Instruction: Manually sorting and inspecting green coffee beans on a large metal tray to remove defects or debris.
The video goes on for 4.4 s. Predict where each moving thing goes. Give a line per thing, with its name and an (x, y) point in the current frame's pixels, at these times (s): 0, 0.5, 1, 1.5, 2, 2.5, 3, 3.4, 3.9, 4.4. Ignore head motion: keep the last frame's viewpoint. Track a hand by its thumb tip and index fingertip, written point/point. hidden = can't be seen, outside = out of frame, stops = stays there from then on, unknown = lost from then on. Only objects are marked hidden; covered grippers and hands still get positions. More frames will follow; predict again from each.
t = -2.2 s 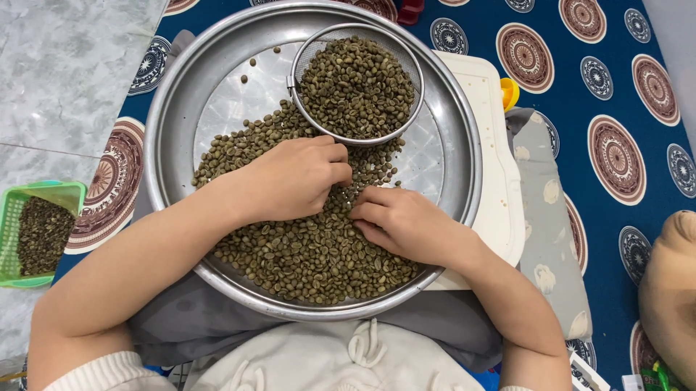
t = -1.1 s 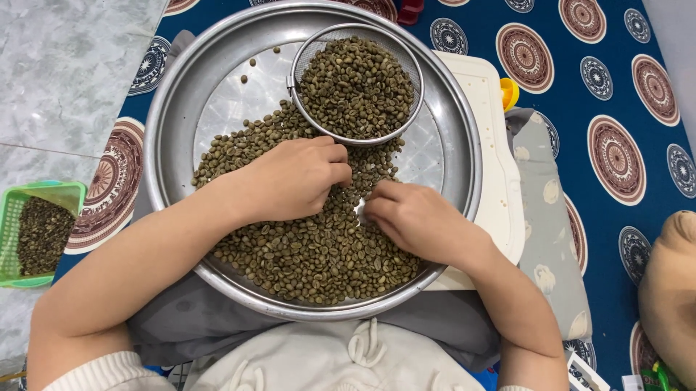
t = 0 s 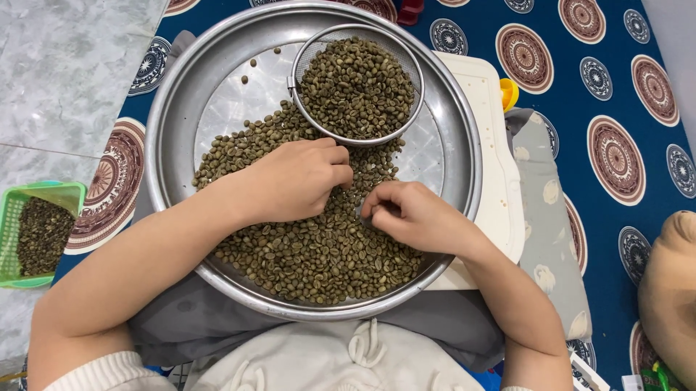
pile of loose green coffee beans: (311, 230) (311, 230) (311, 230) (312, 229) (324, 238) (316, 224) (318, 225) (318, 224) (306, 222) (306, 220)
left hand: (325, 173)/(339, 184) (324, 172)/(338, 184) (322, 187)/(340, 182) (319, 162)/(334, 167) (323, 207)/(336, 208) (269, 232)/(275, 235) (324, 229)/(337, 182) (286, 229)/(297, 197) (268, 208)/(276, 185) (272, 213)/(281, 191)
right hand: (378, 215)/(367, 220) (367, 215)/(361, 211) (370, 109)/(362, 84) (347, 214)/(340, 214) (371, 200)/(369, 199) (390, 259)/(379, 250) (362, 271)/(339, 232) (392, 206)/(374, 173) (348, 234)/(323, 200) (350, 221)/(322, 201)

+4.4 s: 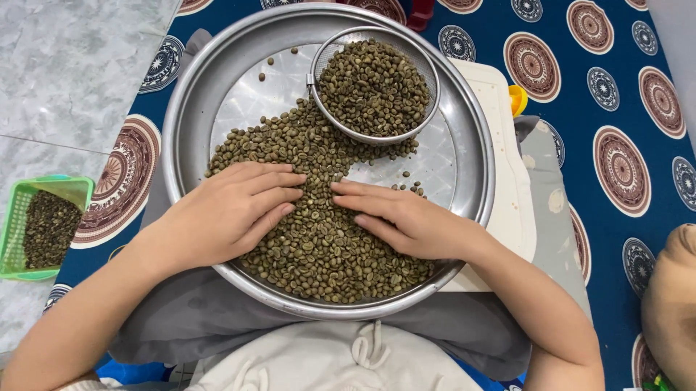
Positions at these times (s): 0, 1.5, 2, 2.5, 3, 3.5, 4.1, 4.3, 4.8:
small metal mesh strainer with coffee beans: (374, 86) (374, 86) (374, 86) (374, 86) (374, 86) (395, 80) (441, 52) (436, 49) (409, 66)
pile of loose green coffee beans: (320, 220) (321, 222) (321, 222) (321, 222) (321, 222) (326, 221) (332, 221) (334, 222) (320, 207)
left hand: (286, 211)/(296, 190) (286, 213)/(296, 193) (285, 211)/(296, 193) (284, 213)/(296, 194) (285, 212)/(297, 193) (340, 134)/(334, 87) (398, 146)/(393, 99) (437, 147)/(433, 121) (414, 307)/(434, 254)
right hand: (362, 222)/(335, 202) (364, 167)/(369, 164) (359, 167)/(365, 165) (348, 170)/(354, 172) (424, 62)/(448, 49) (451, 78)/(444, 98) (505, 63)/(494, 81) (502, 59)/(489, 79) (473, 71)/(467, 96)

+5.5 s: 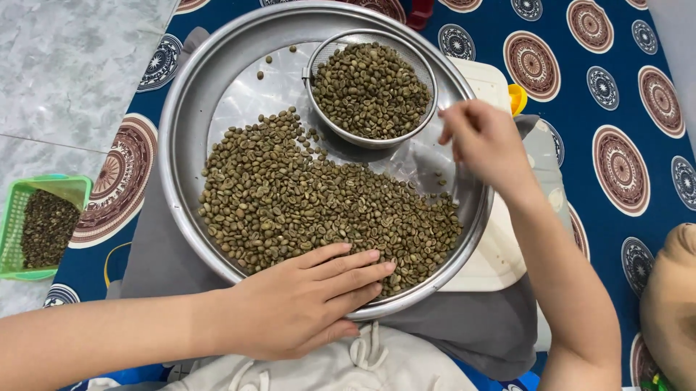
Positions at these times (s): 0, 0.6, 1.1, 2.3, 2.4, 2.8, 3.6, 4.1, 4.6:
left hand: (354, 336)/(377, 286) (354, 335)/(379, 290) (355, 340)/(380, 294) (354, 340)/(380, 294) (353, 341)/(380, 294) (354, 342)/(382, 295) (353, 344)/(374, 307) (282, 169)/(295, 160) (283, 161)/(287, 156)
right hand: (445, 115)/(440, 125) (395, 185)/(401, 184) (421, 139)/(416, 135) (406, 186)/(399, 182) (407, 168)/(399, 164) (425, 177)/(417, 170) (395, 111)/(392, 104) (409, 210)/(402, 200) (406, 229)/(400, 223)

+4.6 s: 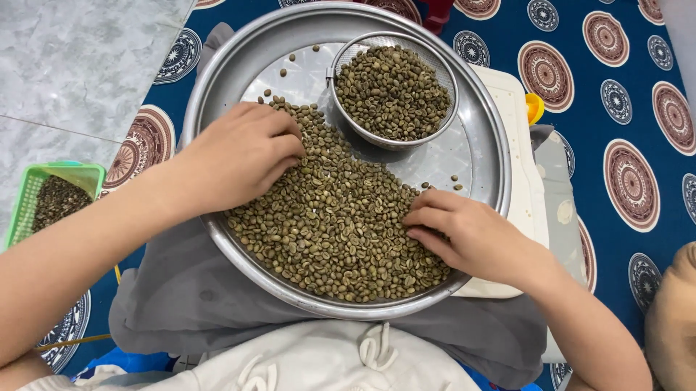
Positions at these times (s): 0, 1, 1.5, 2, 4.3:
left hand: (293, 159)/(298, 154) (360, 87)/(356, 80) (356, 264)/(372, 237) (301, 131)/(315, 126) (263, 170)/(264, 163)
right hand: (414, 231)/(407, 225) (441, 234)/(431, 221) (413, 245)/(407, 233) (414, 223)/(408, 213) (688, 262)/(666, 283)

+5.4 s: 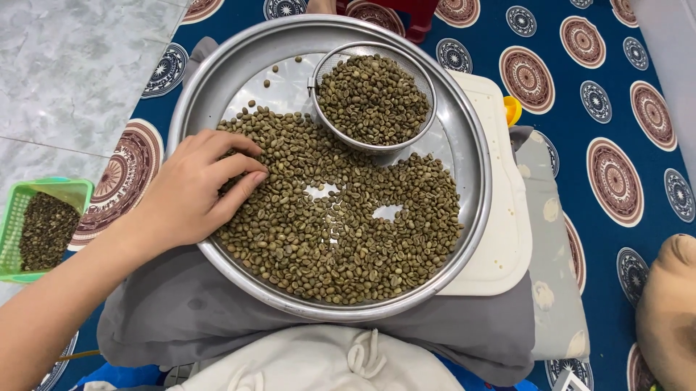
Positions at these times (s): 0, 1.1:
right hand: (684, 254)/(656, 273) (674, 268)/outside

